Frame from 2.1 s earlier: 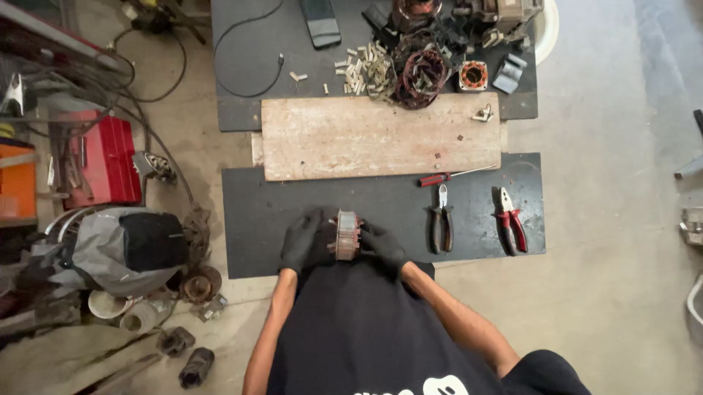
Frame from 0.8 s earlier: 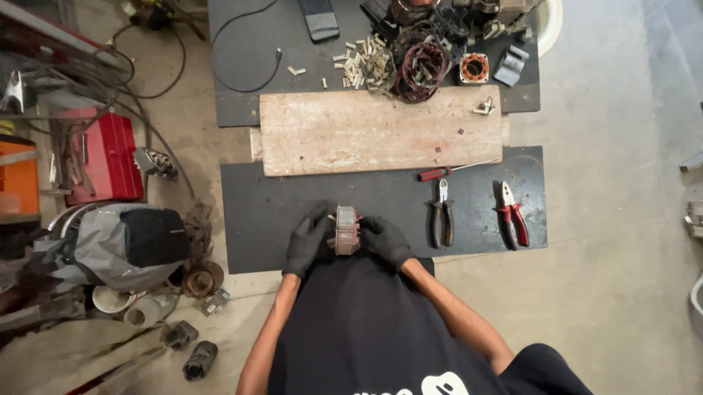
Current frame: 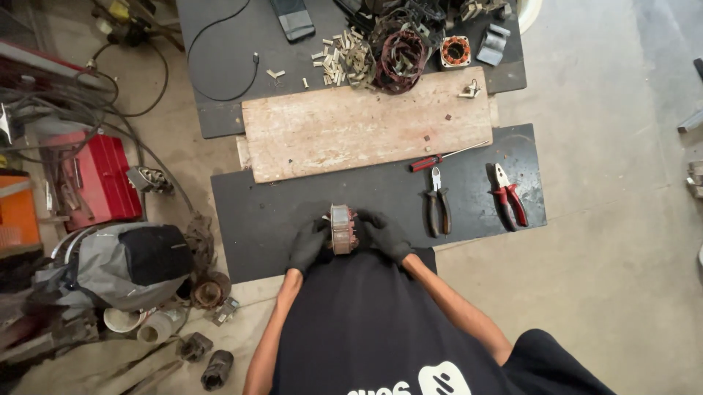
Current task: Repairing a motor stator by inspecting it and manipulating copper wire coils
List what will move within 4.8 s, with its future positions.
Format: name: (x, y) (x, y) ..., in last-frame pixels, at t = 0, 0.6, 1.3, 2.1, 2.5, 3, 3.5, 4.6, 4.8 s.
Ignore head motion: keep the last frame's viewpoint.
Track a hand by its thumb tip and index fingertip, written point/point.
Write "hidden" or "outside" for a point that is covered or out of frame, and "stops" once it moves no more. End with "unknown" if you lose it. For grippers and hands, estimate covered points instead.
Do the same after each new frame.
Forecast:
left hand: (337, 227)/(335, 220) (324, 222)/(321, 216) (329, 233)/(327, 225) (324, 216)/(323, 213) (322, 230)/(319, 222) (324, 232)/(328, 223) (323, 228)/(322, 213) (325, 227)/(322, 215) (323, 226)/(322, 220)
right hand: (361, 222)/(356, 212) (358, 219)/(355, 210) (356, 222)/(352, 209) (348, 228)/(349, 224) (357, 218)/(358, 208) (359, 219)/(357, 212) (346, 222)/(347, 222) stops

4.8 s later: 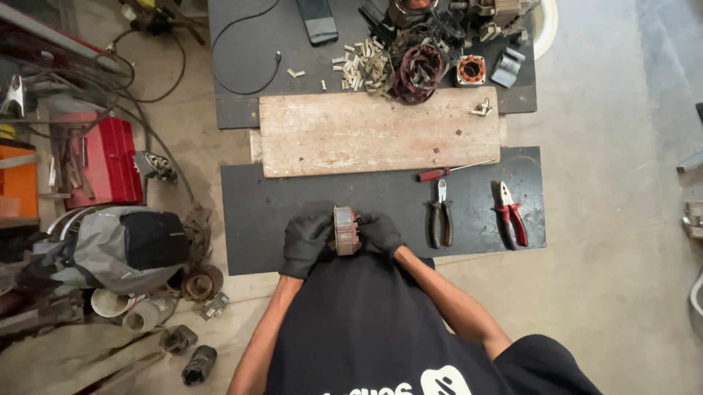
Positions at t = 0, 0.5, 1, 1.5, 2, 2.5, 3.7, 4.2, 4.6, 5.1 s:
wrapped copper wire bundle: hidden hidden hidden hidden hidden hidden hidden hidden (391, 238) (413, 226)
left hand: (332, 225)/(330, 219) (317, 223)/(320, 223) (343, 230)/(338, 224) (342, 233)/(341, 236) (351, 226)/(353, 229) (330, 223)/(324, 216) (319, 236)/(319, 221) (339, 237)/(341, 229) (318, 226)/(318, 224) (405, 236)/(404, 211)
right hand: (354, 229)/(353, 226) (362, 223)/(361, 218) (357, 219)/(355, 207) (358, 218)/(354, 208) (353, 216)/(351, 210) (361, 228)/(357, 227) (368, 217)/(362, 210) (354, 214)/(351, 210) (407, 225)/(411, 221) (414, 238)/(419, 229)

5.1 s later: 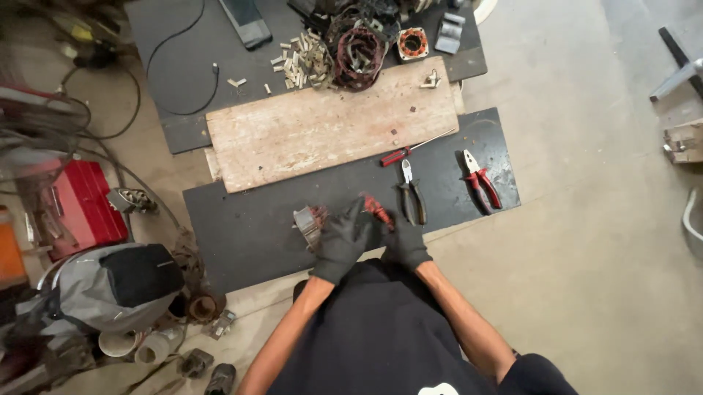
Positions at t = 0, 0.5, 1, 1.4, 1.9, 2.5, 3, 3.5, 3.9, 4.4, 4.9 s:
wrapped copper wire bundle: (379, 212) (542, 159) (692, 166) (636, 143) (591, 216) (596, 143) (585, 165) (628, 133) (600, 173) (613, 247) (593, 137)
left hand: (368, 224)/(362, 200) (537, 193)/(537, 193) outside/(689, 193) (626, 161)/(615, 157) (565, 193)/(569, 191) (571, 191)/(561, 191) (572, 188)/(568, 192) (575, 213)/(573, 204) (568, 205)/(568, 216) (545, 166)/(551, 173) (580, 203)/(591, 200)
right hand: (382, 223)/(386, 213) (540, 172)/(544, 170) (702, 188)/(683, 186) (642, 158)/(652, 140) (617, 210)/(614, 220) (611, 163)/(613, 154) (619, 181)/(616, 181) (650, 143)/(629, 162) (623, 187)/(611, 191) (647, 234)/(652, 249) (623, 163)/(608, 165)

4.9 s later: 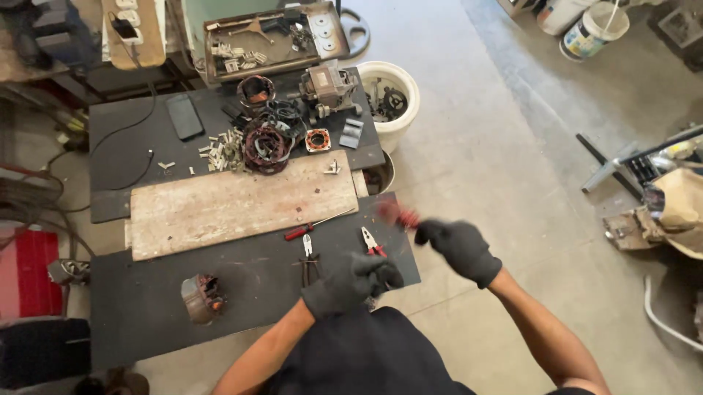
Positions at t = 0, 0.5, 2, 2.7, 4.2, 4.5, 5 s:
wrapped copper wire bundle: (402, 216) (410, 281) (398, 231) (401, 228) (391, 257) (389, 256) (409, 209)
left hand: (391, 275)/(400, 272) (373, 276)/(379, 268) (389, 278)/(393, 279) (375, 303)/(389, 313) (366, 236)/(364, 247) (345, 222)/(349, 228) (348, 274)/(351, 283)
right hand: (426, 238)/(422, 241) (447, 280)/(437, 297) (427, 241)/(437, 255) (424, 234)/(415, 237) (418, 264)/(432, 267) (411, 268)/(404, 248) (433, 221)/(430, 223)

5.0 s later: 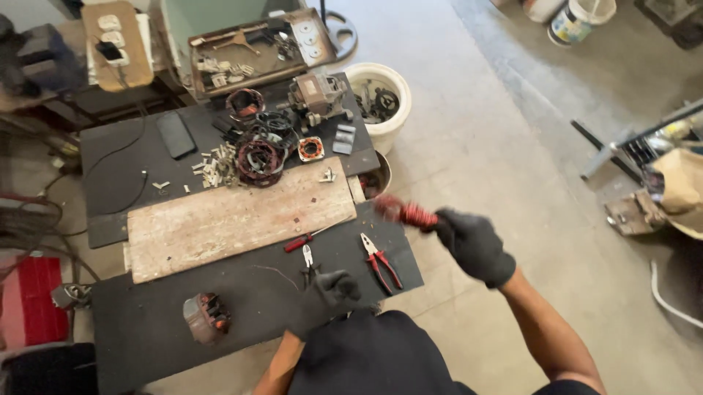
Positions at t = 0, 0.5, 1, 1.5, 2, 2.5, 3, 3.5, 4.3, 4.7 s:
wrapped copper wire bundle: (409, 213) (384, 276) (394, 305) (401, 317) (385, 251) (387, 296) (361, 253) (318, 276) (293, 314) (289, 294)
left hand: (351, 280)/(355, 290) (373, 264)/(377, 268) (357, 243)/(365, 250) (409, 314)/(406, 295) (404, 263)/(395, 249) (372, 283)/(391, 279) (352, 274)/(356, 263) (319, 269)/(323, 264) (270, 277)/(280, 270) (244, 264)/(253, 257)
right hand: (434, 223)/(430, 226) (418, 274)/(418, 277) (425, 286)/(428, 296) (431, 281)/(428, 287) (395, 282)/(383, 279) (421, 300)/(417, 297) (379, 258)/(379, 244) (340, 273)/(337, 275) (311, 289)/(311, 287) (311, 269)/(304, 277)

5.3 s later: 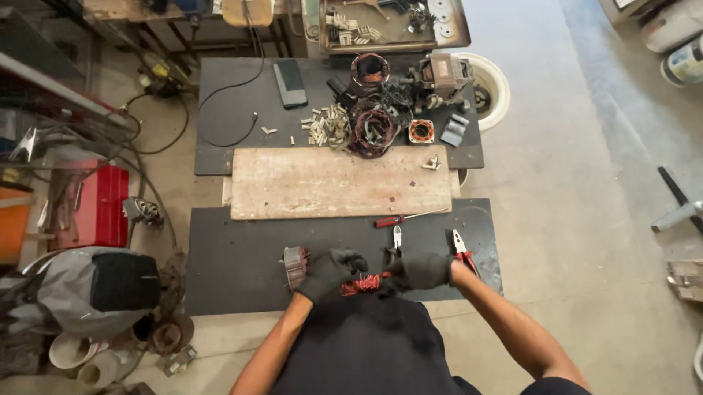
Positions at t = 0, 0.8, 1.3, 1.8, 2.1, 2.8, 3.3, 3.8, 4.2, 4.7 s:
gray motor stator with copper windings: (297, 268) (297, 268) (297, 268) (297, 268) (297, 272) (313, 267) (307, 266) stops
wrapped copper wire bundle: (365, 284) (350, 251) (339, 260) (336, 242) (358, 236) (334, 240) (331, 244) (331, 244) (328, 265) (354, 238)
left hand: (362, 262)/(364, 262) (364, 238)/(350, 247) (351, 249)/(342, 245) (346, 241)/(334, 230) (294, 242)/(298, 230) (271, 278)/(277, 263) (273, 256)/(277, 251) (275, 252)/(276, 254) (284, 255)/(287, 251) (288, 256)/(289, 258)
right hand: (400, 282)/(389, 278) (363, 267)/(362, 258) (354, 265)/(359, 261) (328, 274)/(329, 259) (342, 244)/(347, 244) (328, 236)/(337, 227) (311, 262)/(310, 257) (310, 271)/(310, 267) (332, 271)/(331, 260) (310, 258)/(312, 247)

